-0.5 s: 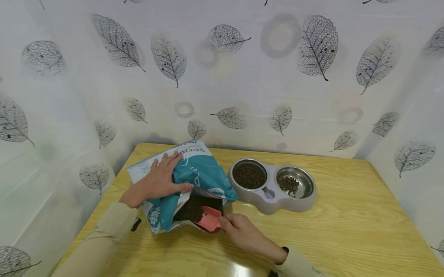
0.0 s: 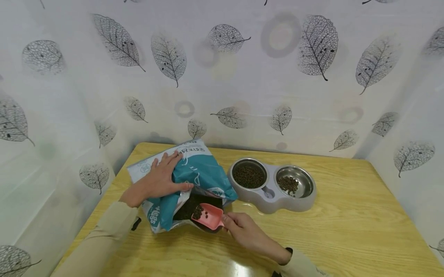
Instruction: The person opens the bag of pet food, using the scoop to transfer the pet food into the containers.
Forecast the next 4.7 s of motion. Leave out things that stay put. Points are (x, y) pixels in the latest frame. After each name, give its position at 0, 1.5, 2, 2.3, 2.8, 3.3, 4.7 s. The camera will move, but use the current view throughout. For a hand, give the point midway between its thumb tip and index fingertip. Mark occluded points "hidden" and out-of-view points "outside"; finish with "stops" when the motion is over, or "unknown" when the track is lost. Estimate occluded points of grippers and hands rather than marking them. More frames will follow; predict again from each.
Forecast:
pink plastic scoop: (210, 217) (283, 175) (303, 179) (303, 176) (263, 192) (228, 215) (210, 219)
right hand: (222, 225) (292, 185) (311, 193) (310, 189) (279, 206) (243, 224) (218, 227)

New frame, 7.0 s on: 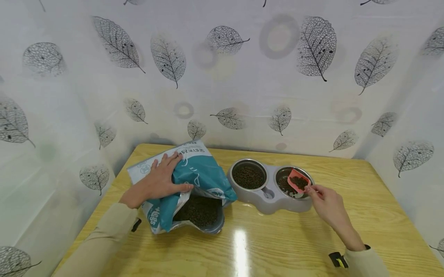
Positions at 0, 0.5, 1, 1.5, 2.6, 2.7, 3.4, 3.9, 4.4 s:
pink plastic scoop: (299, 182) (302, 184) (302, 180) (255, 201) (214, 213) (213, 212) (213, 218) (214, 219) (214, 212)
right hand: (307, 188) (308, 194) (308, 192) (273, 212) (221, 223) (219, 222) (223, 227) (226, 226) (230, 222)

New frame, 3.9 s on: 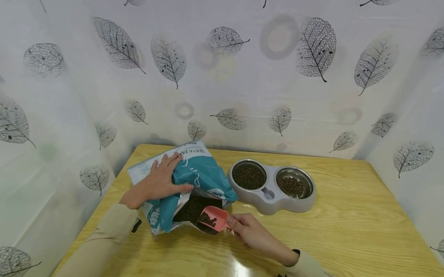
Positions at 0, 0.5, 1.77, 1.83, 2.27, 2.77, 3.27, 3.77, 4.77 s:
pink plastic scoop: (214, 219) (214, 212) (286, 178) (289, 178) (305, 182) (307, 179) (279, 184) (246, 208) (215, 215)
right hand: (226, 227) (230, 222) (295, 188) (298, 188) (312, 195) (314, 194) (291, 196) (263, 218) (221, 227)

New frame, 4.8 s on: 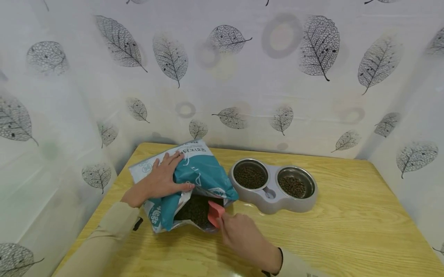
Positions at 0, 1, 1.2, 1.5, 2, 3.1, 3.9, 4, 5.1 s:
pink plastic scoop: (216, 214) (209, 218) (209, 218) (211, 213) (218, 208) (295, 184) (305, 181) (305, 181) (225, 221)
right hand: (222, 226) (221, 228) (223, 227) (226, 225) (234, 219) (302, 195) (313, 197) (314, 198) (240, 228)

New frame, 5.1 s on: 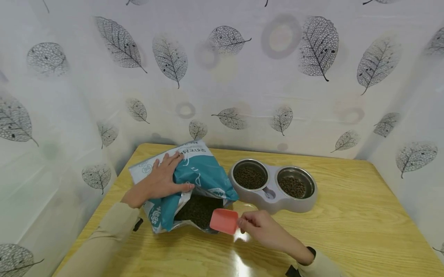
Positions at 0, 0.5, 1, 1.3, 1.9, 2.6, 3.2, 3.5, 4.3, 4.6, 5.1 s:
pink plastic scoop: (225, 221) (220, 222) (214, 219) (216, 220) (217, 220) (213, 215) (215, 212) (241, 198) (298, 179) (305, 180) (308, 177)
right hand: (240, 228) (229, 226) (222, 226) (225, 227) (226, 228) (226, 226) (231, 224) (254, 210) (307, 191) (313, 194) (314, 192)

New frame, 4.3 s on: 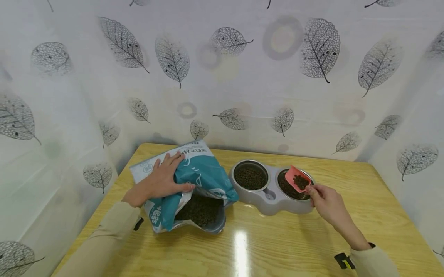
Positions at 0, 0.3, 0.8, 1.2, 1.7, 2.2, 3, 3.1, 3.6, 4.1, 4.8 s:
pink plastic scoop: (299, 180) (305, 181) (308, 178) (281, 184) (237, 212) (221, 224) (210, 219) (209, 220) (212, 215) (211, 212) (249, 192)
right hand: (307, 192) (313, 195) (315, 193) (292, 196) (251, 221) (230, 231) (216, 229) (216, 229) (224, 226) (225, 224) (261, 203)

